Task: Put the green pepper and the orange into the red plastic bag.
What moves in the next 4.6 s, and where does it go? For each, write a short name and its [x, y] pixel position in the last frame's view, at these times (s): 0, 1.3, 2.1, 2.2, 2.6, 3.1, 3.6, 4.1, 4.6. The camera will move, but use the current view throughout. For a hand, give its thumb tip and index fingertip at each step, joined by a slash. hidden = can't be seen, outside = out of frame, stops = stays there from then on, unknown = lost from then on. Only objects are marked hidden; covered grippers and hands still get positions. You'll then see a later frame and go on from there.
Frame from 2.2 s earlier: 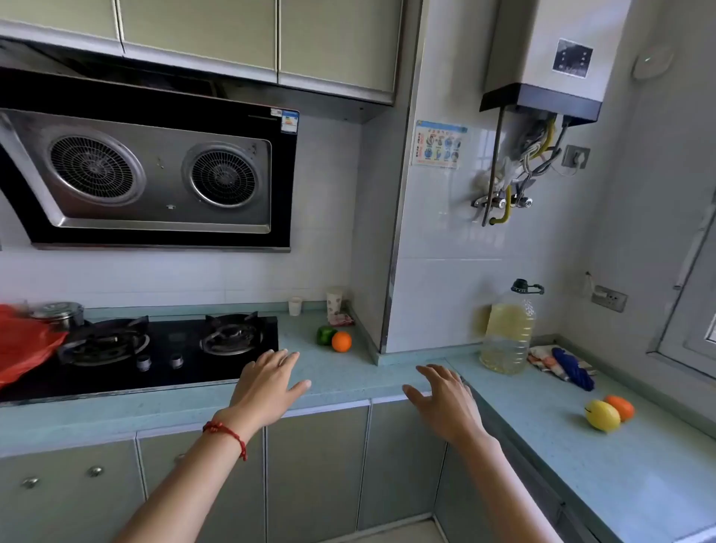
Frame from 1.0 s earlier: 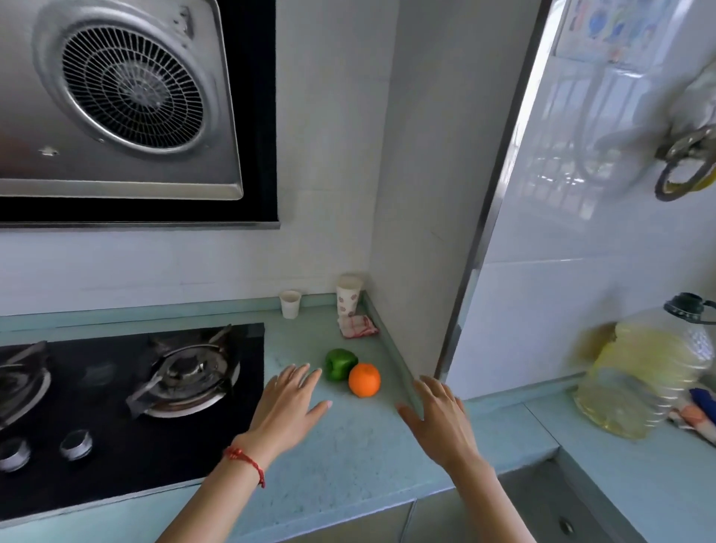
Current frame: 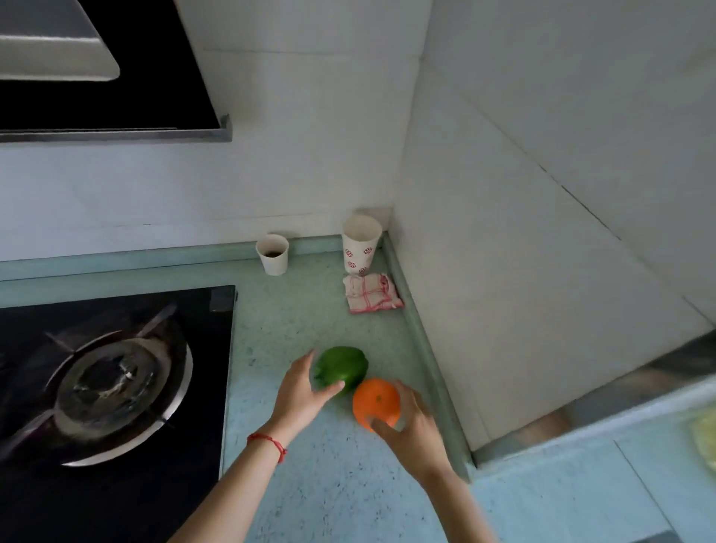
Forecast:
green bell pepper: [341, 368] [236, 419] outside outside hidden hidden hidden hidden hidden
orange: [377, 404] [334, 415] outside outside outside hidden hidden hidden hidden
left hand: [344, 380]/[315, 346] [241, 452]/[210, 420] outside outside unknown
right hand: [370, 415]/[392, 374] [313, 449]/[342, 390] outside outside outside unknown

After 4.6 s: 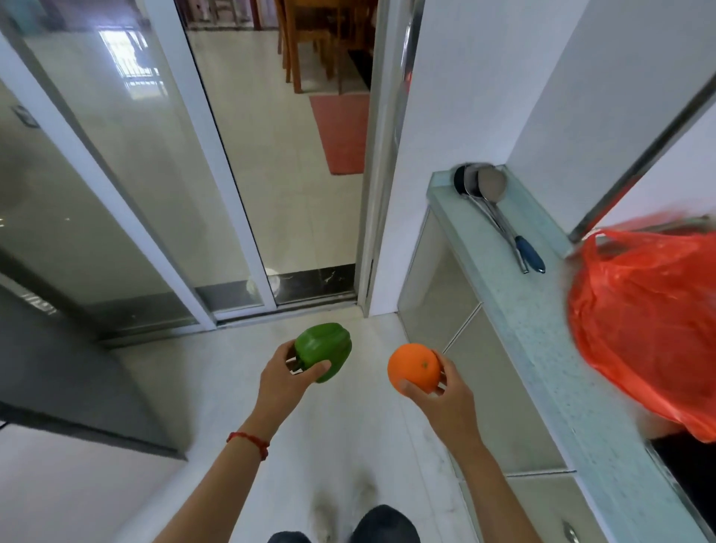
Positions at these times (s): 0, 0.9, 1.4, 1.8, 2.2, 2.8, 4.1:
green bell pepper: [322, 349] [492, 269] [579, 267] [635, 280] [699, 293] [712, 308] outside
orange: [414, 369] [554, 324] [626, 343] [687, 340] outside outside outside
left hand: [328, 361]/[304, 338] [491, 282]/[479, 262] [576, 276]/[569, 271] [631, 294]/[624, 282] [703, 302]/[672, 295] [704, 321]/[694, 305] outside
right hand: [401, 383]/[429, 348] [533, 328]/[574, 324] [598, 341]/[653, 363] [659, 336]/outside outside outside outside

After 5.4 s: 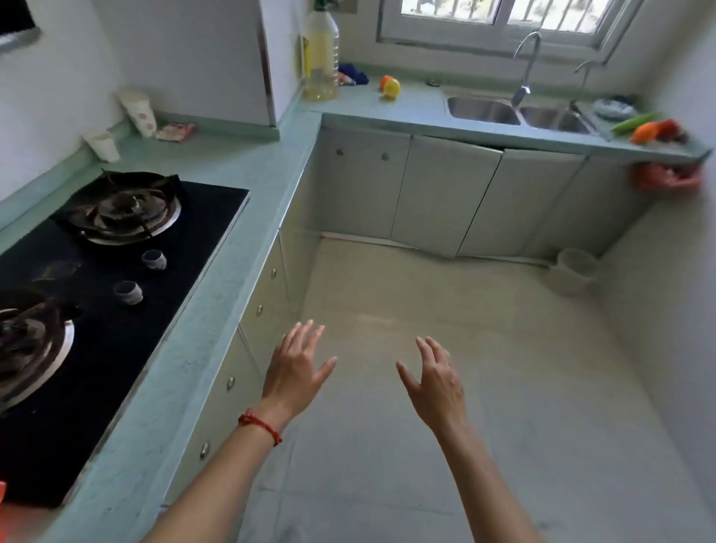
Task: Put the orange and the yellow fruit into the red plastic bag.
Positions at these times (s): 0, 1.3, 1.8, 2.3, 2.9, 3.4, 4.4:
left hand: [334, 355]/[318, 326] [389, 172]/[374, 170] [396, 129]/[382, 132] [391, 101]/[384, 93] [392, 82]/[384, 77] [382, 69]/[375, 71] [390, 79]/[383, 81]
right hand: [400, 362]/[420, 338] [430, 181]/[438, 183] [429, 139]/[436, 144] [422, 110]/[430, 105] [414, 87]/[419, 84] [398, 79]/[405, 79] [389, 84]/[397, 87]

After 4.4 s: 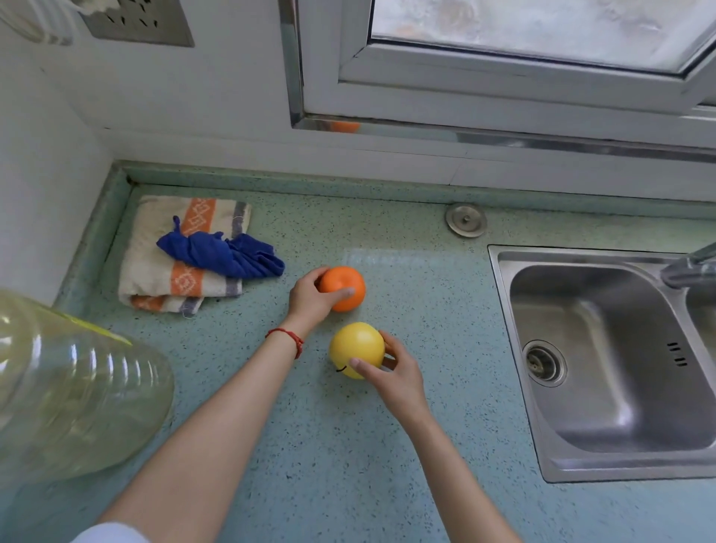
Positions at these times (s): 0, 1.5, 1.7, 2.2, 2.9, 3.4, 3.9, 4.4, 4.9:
orange: [341, 289] outside outside outside hidden hidden hidden hidden hidden
round yellow fruit: [357, 349] outside outside outside hidden hidden hidden hidden hidden
left hand: [352, 288]/[328, 265] outside outside outside unknown
right hand: [351, 360]/[375, 328] outside outside outside unknown

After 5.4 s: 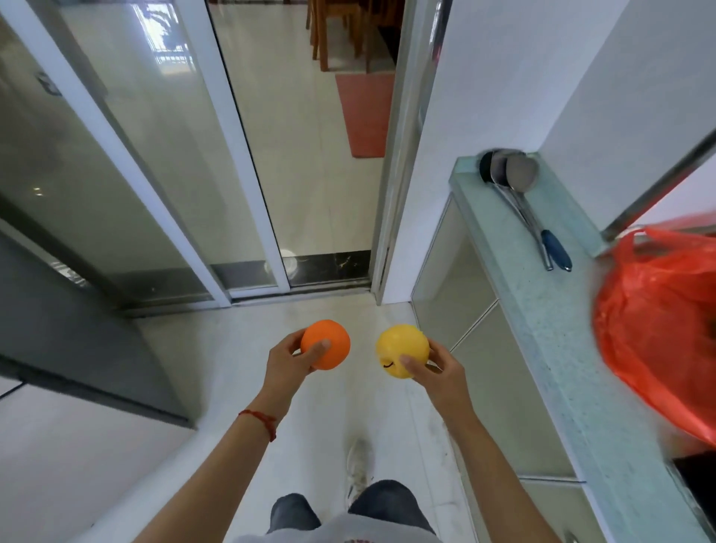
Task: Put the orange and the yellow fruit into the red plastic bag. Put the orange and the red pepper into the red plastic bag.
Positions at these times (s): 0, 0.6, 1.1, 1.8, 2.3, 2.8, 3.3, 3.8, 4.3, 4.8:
orange: [326, 345] [411, 278] [498, 301] [606, 327] [684, 320] outside [705, 343] outside stops
round yellow fruit: [403, 350] [466, 313] [538, 380] [646, 416] outside outside outside outside outside outside
left hand: [325, 339]/[311, 325] [417, 271]/[405, 259] [513, 297]/[502, 292] [630, 327]/[610, 317] [700, 319]/[693, 310] outside outside/[710, 327] outside outside outside
right hand: [399, 358]/[416, 338] [468, 304]/[487, 298] [541, 361]/[572, 375] [666, 395]/[697, 415] outside outside outside outside outside outside

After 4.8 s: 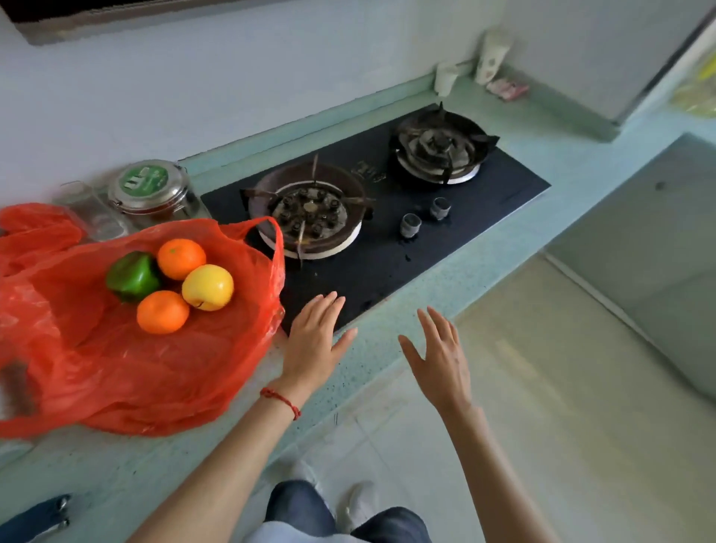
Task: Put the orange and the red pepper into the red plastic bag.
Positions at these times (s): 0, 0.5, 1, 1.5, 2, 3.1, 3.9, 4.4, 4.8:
left hand: [354, 326]/[340, 302] [536, 383]/[521, 347] [627, 461]/[613, 429] outside/[682, 493] outside outside outside outside outside
right hand: [401, 335]/[420, 310] [570, 426]/[601, 413] outside outside outside outside outside outside outside

